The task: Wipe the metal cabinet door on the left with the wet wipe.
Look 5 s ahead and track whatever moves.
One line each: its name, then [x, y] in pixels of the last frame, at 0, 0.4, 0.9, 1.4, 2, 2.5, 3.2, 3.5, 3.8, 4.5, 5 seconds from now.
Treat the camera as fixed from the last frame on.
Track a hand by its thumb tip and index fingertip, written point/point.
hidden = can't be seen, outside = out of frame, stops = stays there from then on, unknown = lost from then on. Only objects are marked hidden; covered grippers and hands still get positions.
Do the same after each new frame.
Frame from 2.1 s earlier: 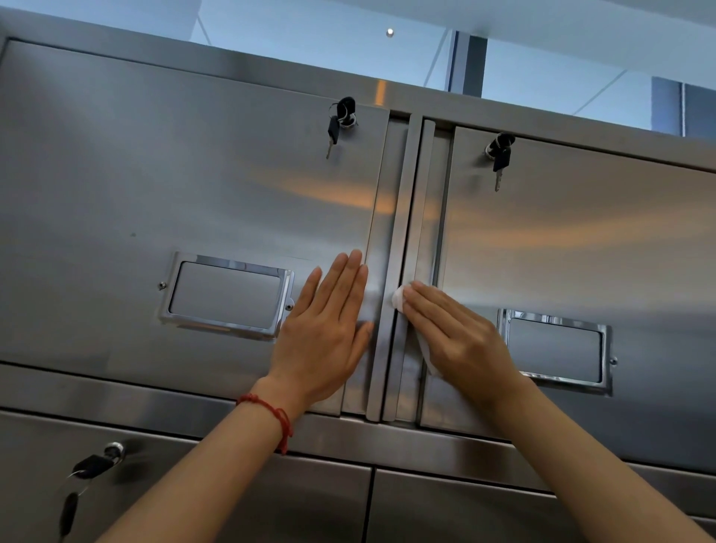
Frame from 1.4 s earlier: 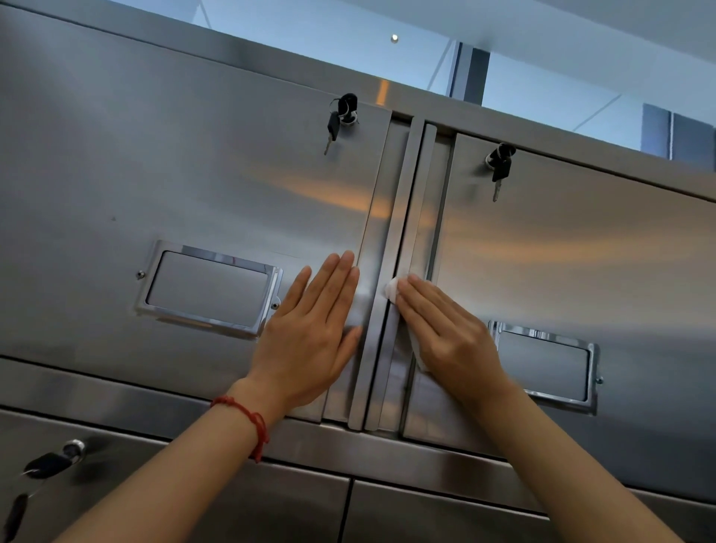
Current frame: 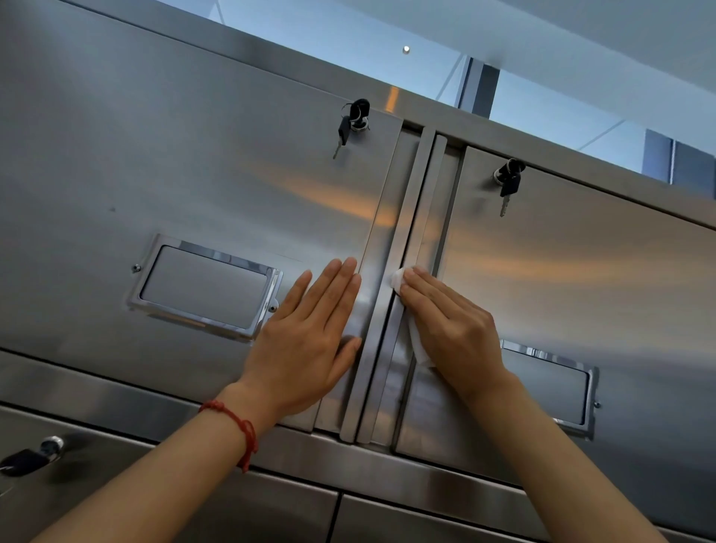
white wet wipe: [401, 284] [400, 285] [398, 294] [402, 279] [400, 284] [408, 260] [413, 236] [418, 215] [413, 236] [417, 226] [419, 215]
right hand: [412, 306]/[406, 283] [412, 310]/[404, 286] [415, 315]/[406, 291] [420, 295]/[410, 275] [416, 304]/[409, 280] [426, 277]/[415, 256] [432, 255]/[419, 235] [436, 233]/[423, 214] [431, 257]/[421, 236] [435, 246]/[422, 224] [435, 234]/[424, 214]

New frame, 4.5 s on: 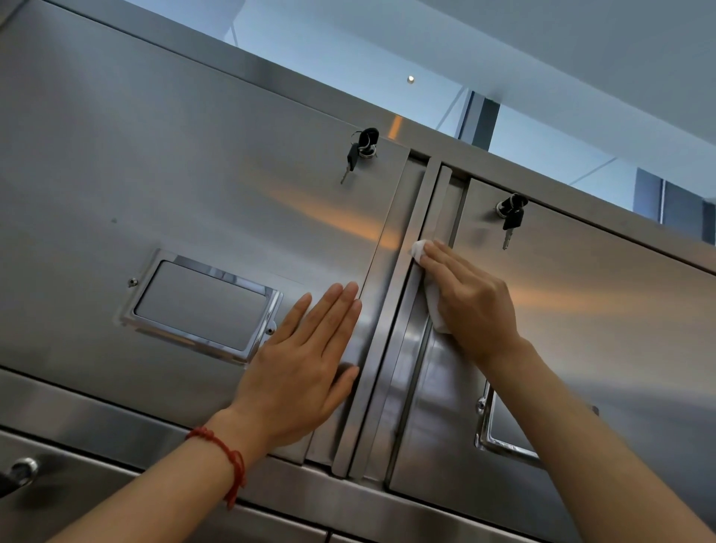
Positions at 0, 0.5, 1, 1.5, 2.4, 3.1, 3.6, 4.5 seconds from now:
white wet wipe: [420, 254] [422, 243] [426, 226] [428, 219] [435, 192] [424, 238] [412, 275] [389, 351]
right hand: [437, 274]/[425, 253] [437, 263]/[427, 243] [441, 239]/[430, 226] [442, 229]/[432, 218] [453, 206]/[442, 195] [435, 251]/[427, 235] [420, 299]/[416, 273] [404, 372]/[397, 349]

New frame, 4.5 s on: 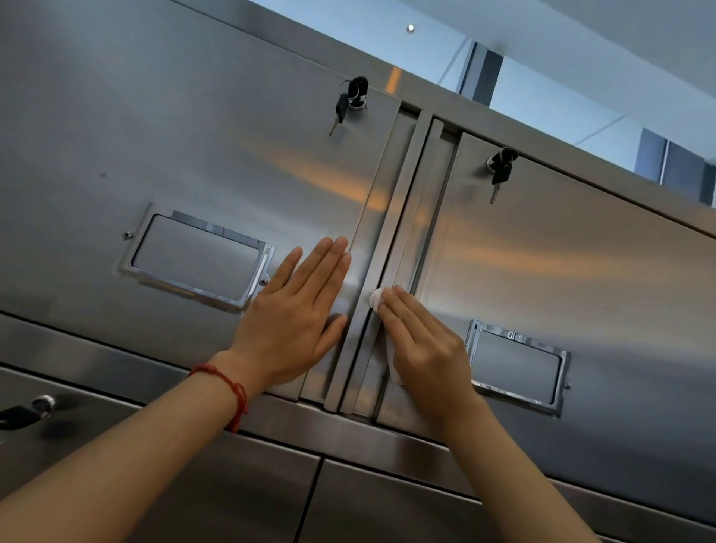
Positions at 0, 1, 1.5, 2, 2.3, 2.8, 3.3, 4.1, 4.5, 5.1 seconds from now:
white wet wipe: [377, 302] [372, 318] [368, 330] [370, 323] [368, 331] [365, 336] [356, 368] [350, 384] [356, 371] [350, 384]
right hand: [391, 321]/[385, 300] [381, 338]/[380, 316] [382, 343]/[377, 323] [385, 337]/[379, 317] [382, 342]/[377, 324] [378, 348]/[373, 332] [368, 381]/[361, 363] [362, 395]/[354, 380] [369, 380]/[363, 364] [361, 393]/[355, 378]

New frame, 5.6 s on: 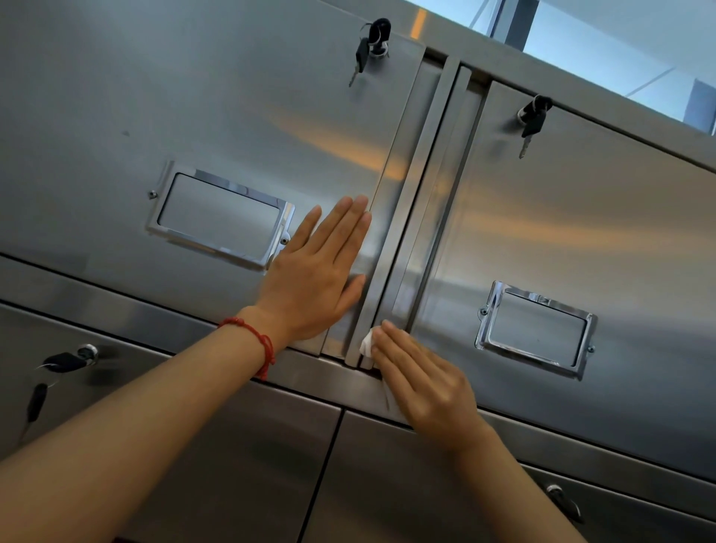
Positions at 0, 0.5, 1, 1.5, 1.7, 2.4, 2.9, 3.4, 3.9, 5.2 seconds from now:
white wet wipe: [368, 347] [367, 349] [389, 283] [398, 256] [402, 245] [399, 249] [406, 230] [416, 211] [422, 239] [387, 246]
left hand: [365, 268]/[362, 209] [364, 268]/[362, 209] [366, 267]/[362, 209] [366, 267]/[361, 209] [367, 267]/[362, 209] [367, 267]/[362, 210] [366, 269]/[362, 212] [366, 269]/[363, 213] [365, 267]/[363, 217] [328, 245]/[328, 196]
right hand: [383, 351]/[376, 338] [379, 355]/[374, 341] [404, 291]/[399, 276] [406, 279]/[404, 255] [412, 268]/[410, 242] [409, 278]/[409, 250] [417, 256]/[415, 229] [422, 235]/[422, 210] [427, 227]/[432, 203] [391, 245]/[394, 217]

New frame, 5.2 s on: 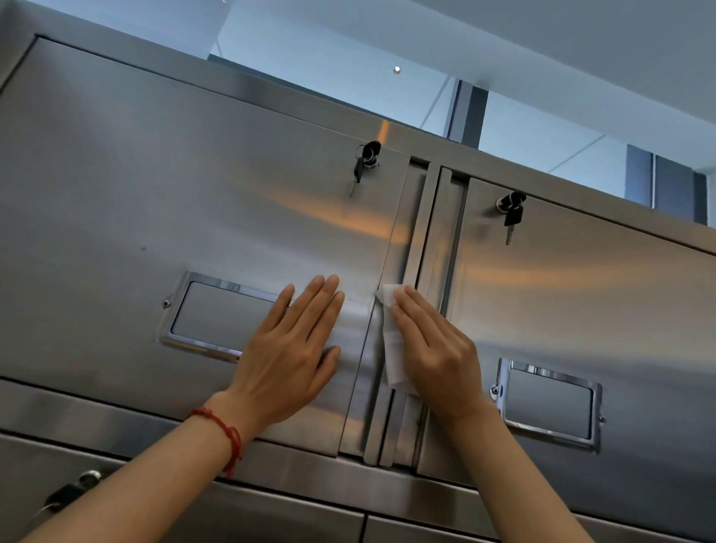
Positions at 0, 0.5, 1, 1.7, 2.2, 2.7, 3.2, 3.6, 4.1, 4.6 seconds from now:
white wet wipe: [394, 331] [388, 328] [391, 338] [389, 311] [384, 315] [385, 323] [388, 308] stops
right hand: [397, 330]/[398, 305] [391, 323]/[397, 304] [398, 349]/[396, 317] [408, 347]/[397, 313] [407, 336]/[392, 315] [405, 343]/[388, 323] [408, 330]/[392, 308] [408, 329]/[395, 308] [409, 328]/[399, 305] [408, 338]/[400, 313]

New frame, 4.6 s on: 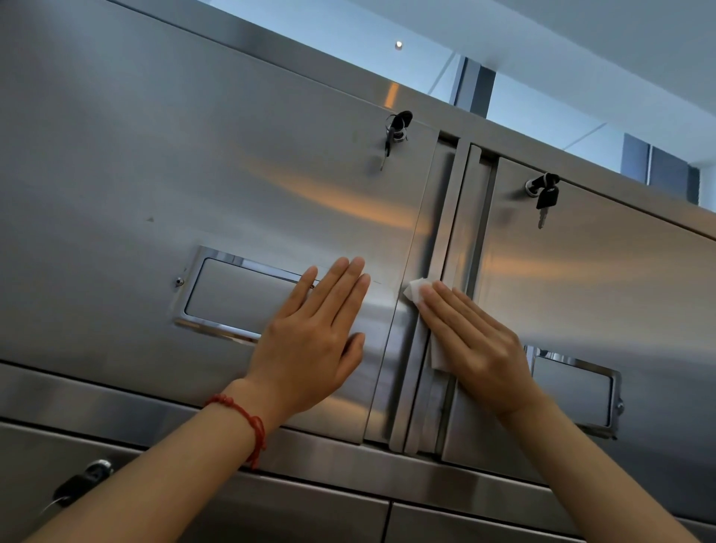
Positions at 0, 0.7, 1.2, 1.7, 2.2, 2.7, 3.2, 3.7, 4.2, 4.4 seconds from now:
white wet wipe: [416, 294] [421, 272] [425, 265] [433, 243] [440, 213] [440, 216] [439, 223] [445, 188] [449, 176] [445, 185]
right hand: [435, 323]/[427, 297] [440, 303]/[433, 276] [441, 302]/[436, 271] [448, 275]/[441, 249] [458, 239]/[447, 216] [454, 245]/[445, 221] [451, 251]/[442, 230] [463, 213]/[451, 191] [463, 201]/[453, 178] [460, 211]/[449, 190]

